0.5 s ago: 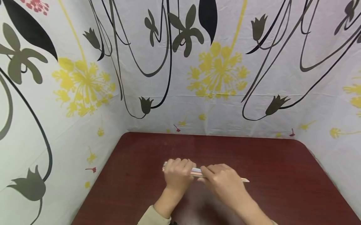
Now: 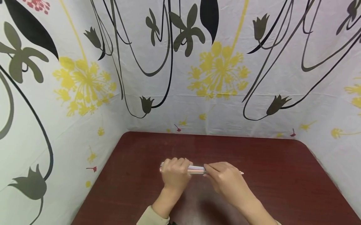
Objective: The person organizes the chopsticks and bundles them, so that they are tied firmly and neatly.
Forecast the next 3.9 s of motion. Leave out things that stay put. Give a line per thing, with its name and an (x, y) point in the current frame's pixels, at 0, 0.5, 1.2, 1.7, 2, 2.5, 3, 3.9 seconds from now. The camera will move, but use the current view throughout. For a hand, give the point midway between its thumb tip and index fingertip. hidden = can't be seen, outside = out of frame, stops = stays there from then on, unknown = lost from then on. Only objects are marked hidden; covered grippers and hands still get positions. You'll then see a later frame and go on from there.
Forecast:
bundle of pastel chopsticks: (201, 171) (200, 170) (198, 168) (199, 164) (201, 164) (200, 161) (200, 164) (201, 164)
right hand: (206, 170) (203, 173) (205, 169) (213, 166) (214, 164) (212, 161) (213, 165) (213, 164)

